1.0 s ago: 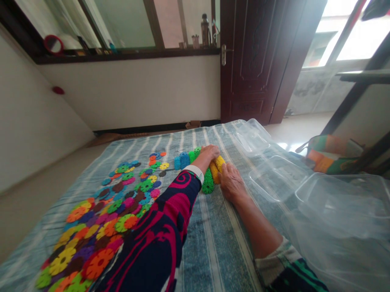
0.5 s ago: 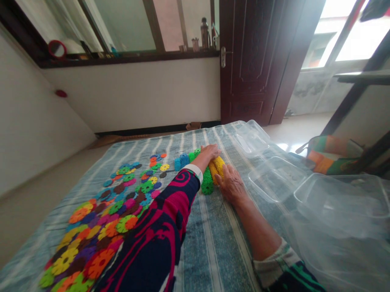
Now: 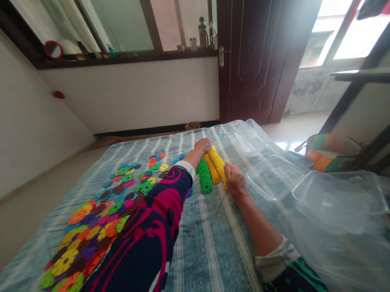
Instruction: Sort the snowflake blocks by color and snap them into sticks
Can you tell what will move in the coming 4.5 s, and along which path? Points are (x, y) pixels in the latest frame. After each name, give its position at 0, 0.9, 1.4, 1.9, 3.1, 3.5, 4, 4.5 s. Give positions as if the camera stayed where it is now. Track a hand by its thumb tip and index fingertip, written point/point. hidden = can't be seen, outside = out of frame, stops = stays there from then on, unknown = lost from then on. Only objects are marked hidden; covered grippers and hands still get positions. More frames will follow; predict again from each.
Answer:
left hand: (212, 147)/(212, 146) (215, 179)/(219, 182) (230, 194)/(233, 188) (229, 195)/(233, 188) (140, 225)/(149, 217) (122, 225)/(131, 216) (81, 236)/(92, 223) (89, 235)/(99, 226)

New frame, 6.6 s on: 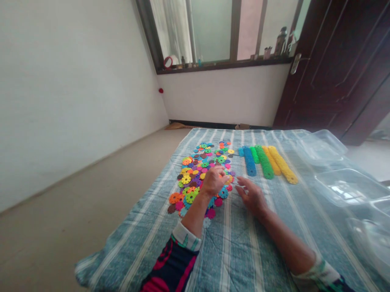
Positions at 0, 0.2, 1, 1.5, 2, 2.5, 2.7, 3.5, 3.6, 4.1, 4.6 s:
yellow snowflake block: hidden (235, 187) (237, 187) (237, 185) (292, 173) (291, 172) (291, 173) (296, 173) (295, 174) (290, 172) (290, 170)
left hand: (227, 176)/(226, 180) (236, 183)/(237, 186) (187, 181)/(186, 180) (188, 175)/(186, 177) (209, 166)/(206, 169) (220, 172)/(217, 175) (227, 174)/(225, 177) (291, 171)/(292, 173) (288, 171)/(289, 172) (282, 177)/(284, 176) (281, 176)/(285, 176)
right hand: (238, 187)/(235, 180) (239, 186)/(236, 184) (241, 187)/(238, 186) (242, 184)/(237, 183) (298, 172)/(290, 171) (296, 174)/(290, 170) (298, 175)/(293, 170) (297, 173)/(293, 171) (297, 175)/(294, 171) (292, 177)/(294, 167) (291, 176)/(289, 164)

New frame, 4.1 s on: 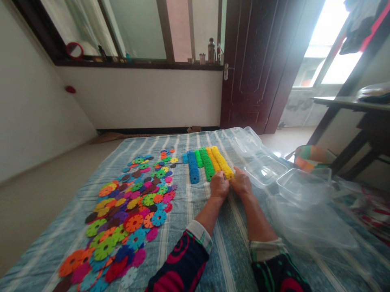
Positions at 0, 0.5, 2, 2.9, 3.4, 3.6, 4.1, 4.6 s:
yellow snowflake block: (230, 175) (229, 174) (229, 173) (229, 183) stops
yellow snowflake block: hidden hidden hidden hidden hidden hidden (129, 207) (178, 208)
left hand: (226, 181)/(227, 180) (225, 180)/(227, 179) (225, 178)/(227, 175) (209, 191)/(211, 188) (124, 211)/(126, 209) (136, 212)/(134, 211) (128, 207)/(131, 210) (176, 209)/(177, 214)
right hand: (233, 178)/(233, 168) (232, 178)/(230, 166) (232, 177)/(230, 165) (235, 174)/(234, 167) (208, 187)/(207, 187) (208, 190)/(206, 189) (207, 190)/(205, 189) (182, 207)/(178, 209)

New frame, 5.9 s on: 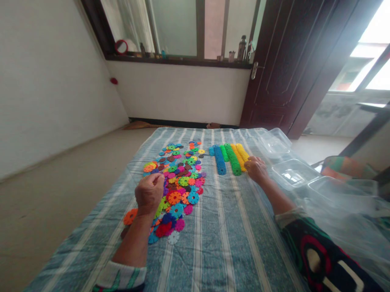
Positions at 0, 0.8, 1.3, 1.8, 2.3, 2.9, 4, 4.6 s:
yellow snowflake block: hidden hidden hidden hidden hidden hidden (189, 183) (215, 190)
left hand: (161, 176)/(163, 177) (165, 177)/(165, 179) (163, 177)/(164, 178) (157, 177)/(157, 178) (144, 182)/(145, 182) (144, 188)/(148, 187) (185, 184)/(188, 185) (209, 194)/(209, 196)
right hand: (247, 166)/(244, 168) (231, 174)/(230, 173) (230, 175)/(231, 174) (231, 174)/(230, 172) (231, 176)/(231, 172) (218, 201)/(216, 203) (214, 196)/(210, 194) (222, 186)/(219, 192)

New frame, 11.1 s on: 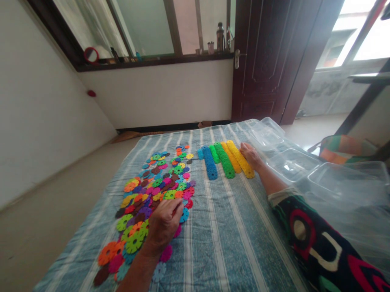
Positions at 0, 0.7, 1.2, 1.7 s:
left hand: (183, 204)/(184, 202) (169, 203)/(174, 204) (153, 202)/(155, 203) (157, 198)/(157, 202)

